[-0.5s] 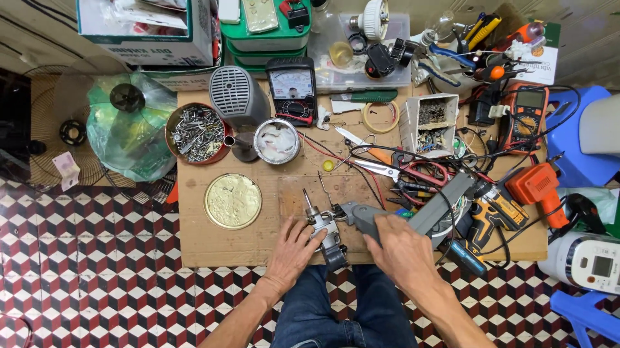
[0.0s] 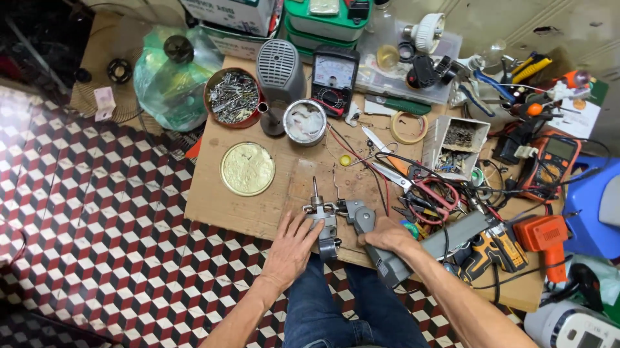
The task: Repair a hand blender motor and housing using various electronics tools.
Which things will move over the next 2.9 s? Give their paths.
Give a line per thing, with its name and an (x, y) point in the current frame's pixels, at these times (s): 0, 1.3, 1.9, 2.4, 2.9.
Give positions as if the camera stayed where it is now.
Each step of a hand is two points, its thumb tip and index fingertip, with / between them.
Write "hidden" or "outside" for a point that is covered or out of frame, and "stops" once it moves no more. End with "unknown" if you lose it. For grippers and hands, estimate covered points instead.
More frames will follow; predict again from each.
grey plastic housing arm: (373, 237) (364, 237) (364, 236) (368, 237) (378, 251)
thin bent metal link rod: (335, 182) hidden hidden (341, 228) hidden
left hand: (306, 247)/(322, 220) (329, 200)/(330, 196) (329, 187)/(321, 192) (343, 241)/(338, 236) (346, 238)/(348, 233)
right hand: (356, 244)/(375, 225) (343, 242)/(368, 218) (343, 242)/(368, 219) (349, 243)/(373, 216) (344, 224)/(348, 234)

